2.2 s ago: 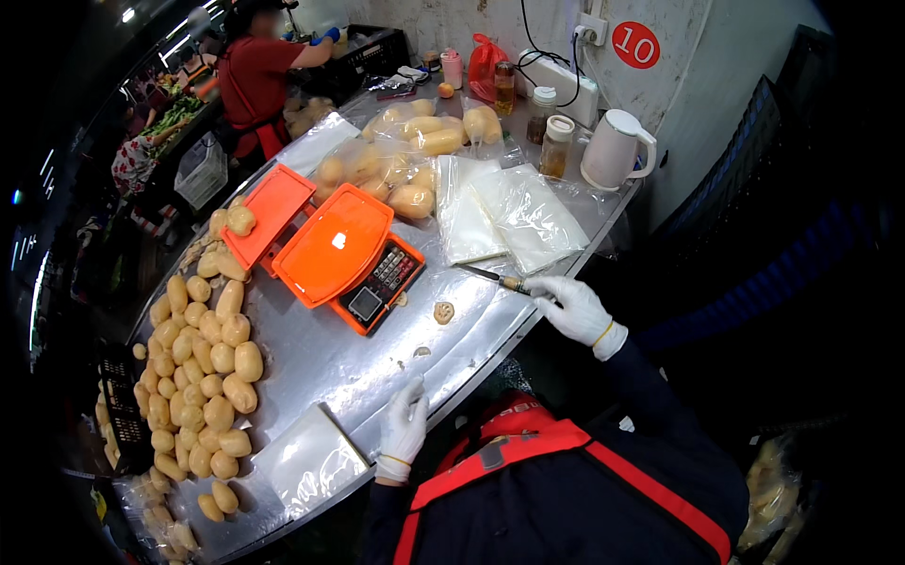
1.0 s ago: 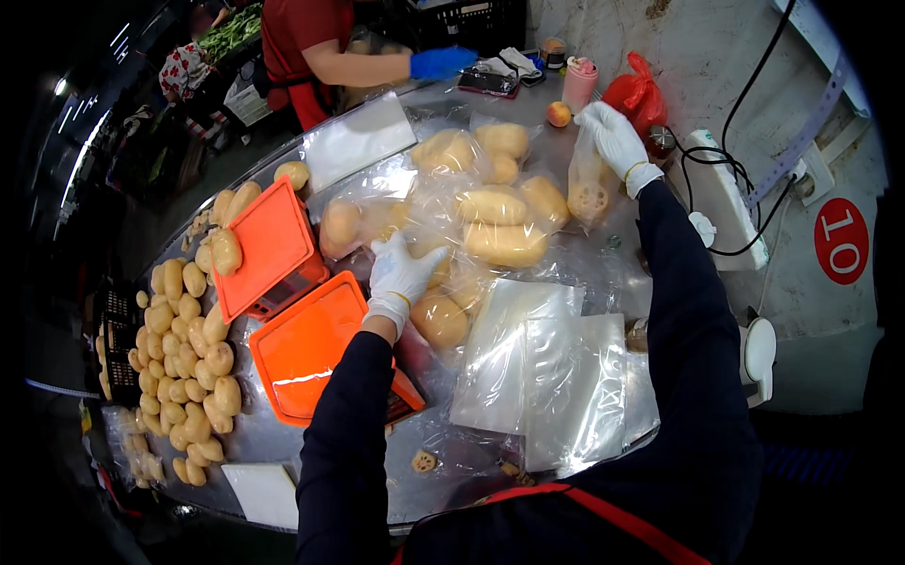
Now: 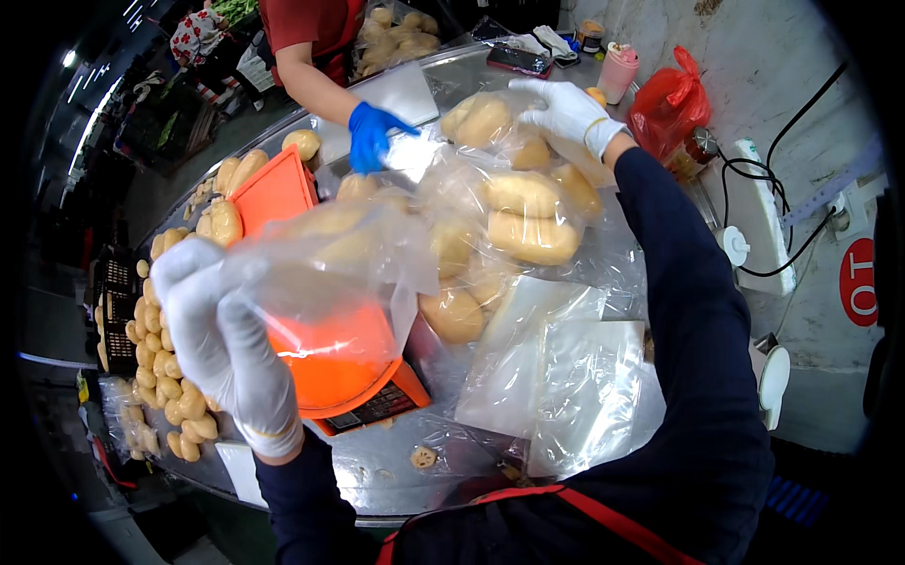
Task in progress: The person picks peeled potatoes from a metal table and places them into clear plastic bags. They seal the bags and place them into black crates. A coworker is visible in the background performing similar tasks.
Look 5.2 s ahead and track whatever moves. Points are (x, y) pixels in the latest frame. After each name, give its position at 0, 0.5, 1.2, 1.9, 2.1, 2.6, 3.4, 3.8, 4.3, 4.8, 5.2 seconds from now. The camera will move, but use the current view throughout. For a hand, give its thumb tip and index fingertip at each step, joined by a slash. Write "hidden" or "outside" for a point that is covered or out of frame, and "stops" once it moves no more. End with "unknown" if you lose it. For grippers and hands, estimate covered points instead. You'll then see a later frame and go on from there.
bunch of bagged peeled potatoes: (339, 251) (402, 409) (465, 365) (460, 309) (449, 316) (420, 379) (322, 502) (303, 539) outside outside outside
larger bunch of bagged peeled potatoes: (537, 209) (531, 208) (624, 197) (590, 206) (579, 204) (559, 207) (641, 188) (618, 443) outside outside hidden
left hand: (241, 295)/(245, 270) (258, 357)/(303, 381) (506, 284)/(472, 223) (441, 239)/(447, 251) (401, 273)/(414, 289) (371, 381)/(380, 392) (239, 505)/(271, 490) (236, 524)/(256, 516) (233, 546)/(244, 540) outside outside
right hand: (520, 118)/(512, 92) (463, 215)/(456, 183) (668, 125)/(655, 121) (532, 182)/(505, 149) (511, 175)/(497, 163) (502, 177)/(503, 173) (676, 94)/(680, 99) (820, 314)/(812, 306) outside unknown

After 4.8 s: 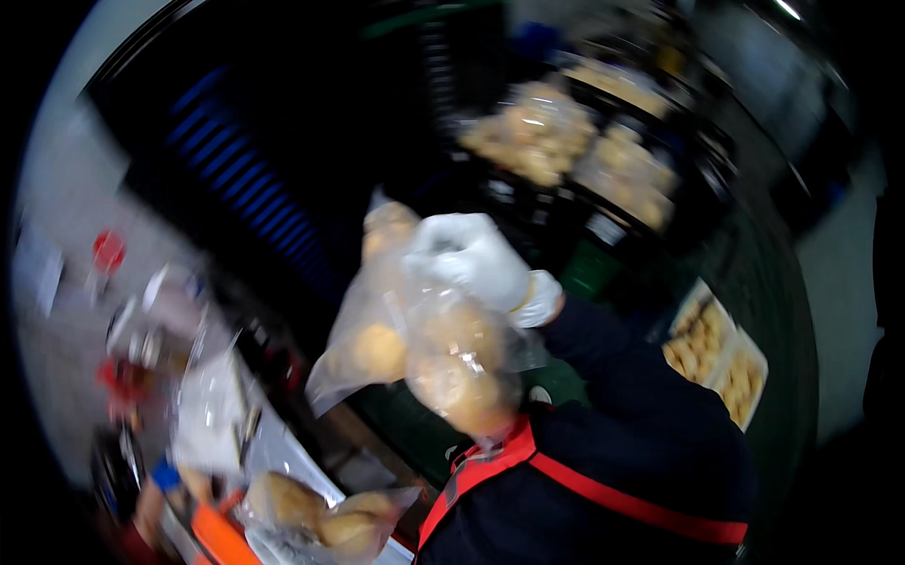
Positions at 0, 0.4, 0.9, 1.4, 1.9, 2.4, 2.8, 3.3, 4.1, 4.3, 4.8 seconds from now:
bunch of bagged peeled potatoes: (322, 516) (554, 331) (675, 137) (639, 160) (620, 167) (618, 175) (614, 180) (610, 182) (609, 168) (609, 168) hidden
larger bunch of bagged peeled potatoes: (417, 332) (701, 231) (723, 200) (709, 157) (685, 118) (679, 137) (683, 158) (677, 156) (673, 145) (673, 145) hidden
left hand: (272, 511)/(259, 507) (428, 329)/(418, 326) (612, 141)/(612, 157) (604, 158)/(604, 165) (573, 179)/(574, 189) (560, 179)/(565, 186) (558, 181)/(562, 188) (553, 183)/(555, 189) (562, 188)/(552, 185) (551, 239)/(542, 238) (531, 396)/(529, 396)
right hand: (414, 266)/(414, 265) (655, 227)/(654, 231) (738, 209)/(739, 211) (740, 160)/(739, 158) (686, 128)/(684, 128) (661, 152)/(660, 143) (699, 189)/(702, 192) (686, 192)/(690, 186) (646, 200)/(639, 171) (619, 210)/(612, 184) (547, 267)/(530, 257)

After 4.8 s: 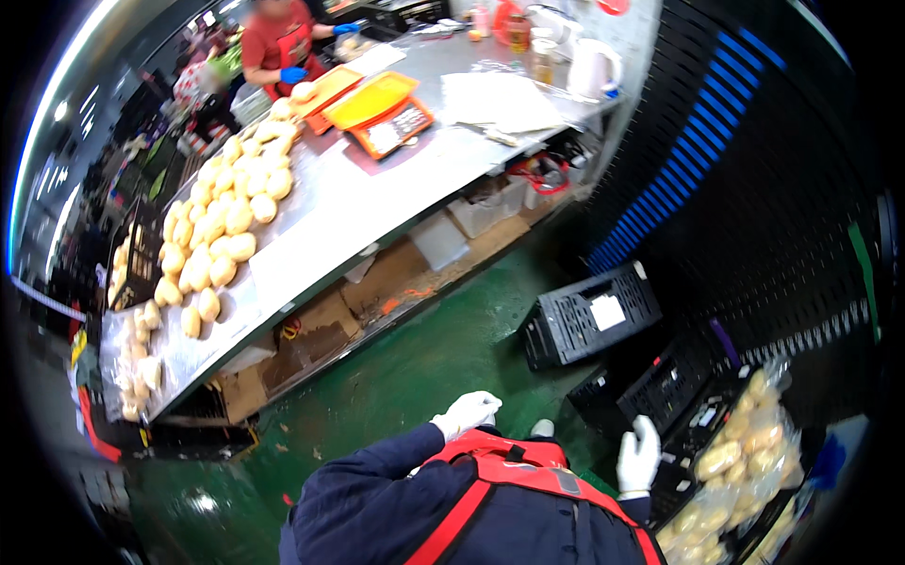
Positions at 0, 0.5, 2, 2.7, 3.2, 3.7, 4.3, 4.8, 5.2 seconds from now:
peeled potato: hidden (278, 181) (280, 189) (318, 162) (318, 198) (337, 204) (327, 188) (330, 193) (338, 194)
clear plastic bag: hidden (301, 258) (301, 258) (301, 258) (302, 264) (292, 231) (291, 208) (291, 199) (304, 200)
left hand: (498, 406)/(497, 405) (402, 340)/(406, 335) (364, 240)/(354, 247) (345, 248)/(344, 256) (328, 237)/(328, 240) (325, 211)/(321, 204) (334, 195)/(327, 187) (344, 186)/(338, 178) (359, 176)/(352, 167)
right hand: (629, 437)/(643, 420) (690, 122)/(686, 142) (304, 190)/(283, 191) (334, 150)/(325, 162) (319, 199)/(317, 213) (332, 216)/(329, 215) (340, 189)/(328, 193) (349, 201)/(333, 185) (351, 191)/(343, 195)

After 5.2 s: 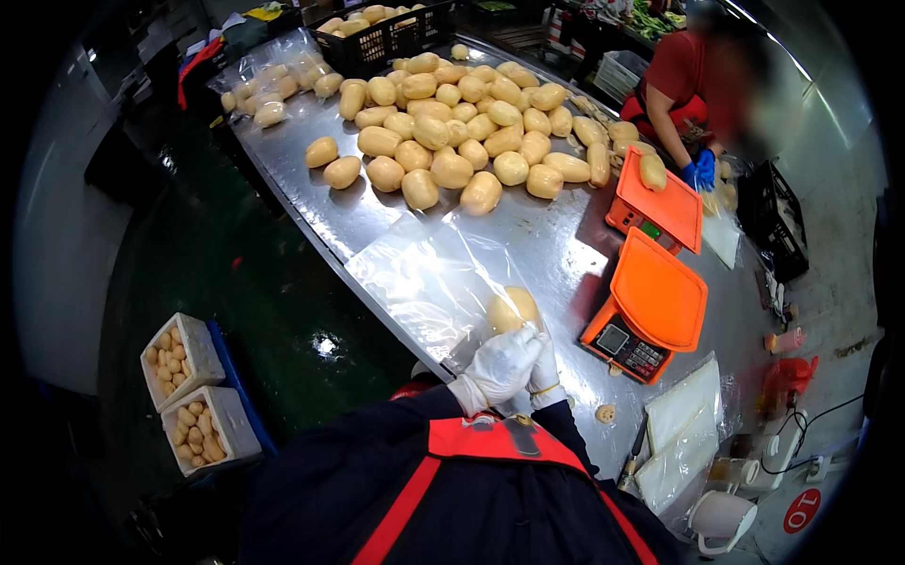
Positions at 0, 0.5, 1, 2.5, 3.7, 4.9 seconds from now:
peeled potato: (513, 312) (518, 281) (517, 260) (499, 245) stops
peeled potato: (451, 169) (451, 169) (451, 169) (594, 231) (529, 342) (533, 312)
clear plastic bag: (484, 282) (514, 284) (520, 293) (500, 270) (511, 277) (513, 285)
left hand: (535, 353)/(546, 337) (546, 365)/(554, 354) (547, 374)/(549, 370) (517, 318)/(532, 308) (538, 301)/(547, 290) (530, 336)/(542, 280)
right hand: (523, 326)/(521, 306) (522, 316)/(518, 298) (503, 266)/(512, 260) (631, 228)/(592, 210) (518, 348)/(542, 310) (559, 302)/(530, 311)

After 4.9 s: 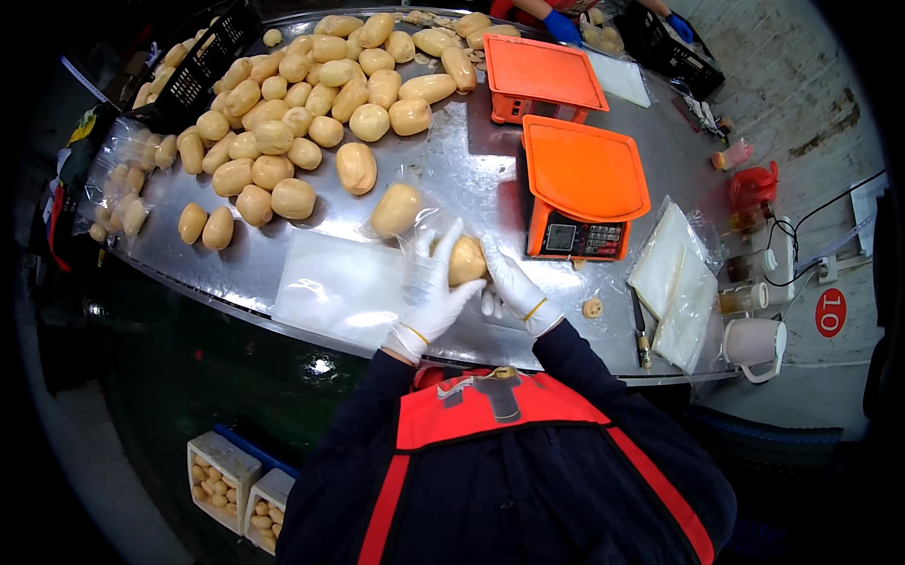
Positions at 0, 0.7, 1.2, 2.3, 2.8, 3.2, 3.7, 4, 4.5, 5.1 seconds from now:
peeled potato: (396, 209) (394, 204) (402, 201) (430, 197) (445, 234) (456, 262) (495, 357) (508, 351) (526, 342) (542, 334)
peeled potato: (465, 261) (432, 231) (424, 234) (424, 209) (467, 246) (464, 234) (528, 353) (554, 406) (550, 515) (539, 310)
clear plastic bag: (431, 243) (426, 231) (421, 224) (427, 194) (468, 235) (470, 223) (549, 343) (581, 389) (566, 511) (544, 304)
left hand: (476, 284)/(456, 225) (450, 251)/(409, 204) (436, 239)/(416, 199) (393, 154)/(391, 149) (444, 185)/(442, 188) (421, 168)/(424, 152) (546, 323)/(558, 309) (574, 367)/(577, 357) (581, 499)/(583, 497) (513, 270)/(531, 273)
right hand: (487, 237)/(464, 255) (461, 233)/(455, 226) (444, 206)/(437, 195) (465, 172)/(452, 151) (503, 275)/(511, 191) (480, 222)/(477, 215) (569, 341)/(572, 333) (575, 411)/(581, 398) (567, 522)/(569, 515) (574, 503)/(578, 489)

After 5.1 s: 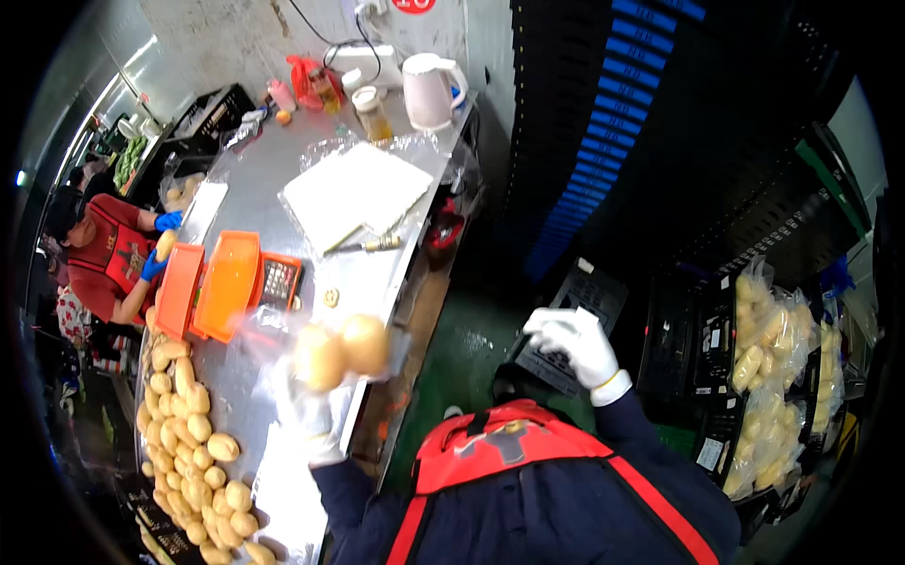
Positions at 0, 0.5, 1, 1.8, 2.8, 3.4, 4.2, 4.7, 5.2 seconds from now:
peeled potato: (363, 346) hidden hidden hidden hidden hidden hidden hidden (322, 466)
peeled potato: (320, 357) hidden hidden hidden hidden hidden hidden hidden (324, 427)
clear plastic bag: (318, 350) hidden hidden hidden hidden hidden (295, 454) stops
folded black plastic crate: hidden (829, 149) (829, 149) (829, 149) (837, 154) (815, 176) (819, 260) (753, 319) (640, 355)
left hand: (276, 380)/(287, 359) (374, 377)/(381, 368) (470, 363)/(471, 351) (747, 187)/(753, 166) (794, 124)/(813, 111) (838, 186)/(840, 154) (777, 229)/(764, 233) (661, 354)/(650, 357) (534, 401)/(522, 406)
right hand: (549, 326)/(535, 319) (451, 401)/(442, 394) (536, 427)/(525, 418) (794, 340)/(796, 322) (858, 190)/(857, 175) (870, 237)/(863, 232) (840, 366)/(847, 352) (798, 381)/(796, 370) (716, 368)/(708, 377)

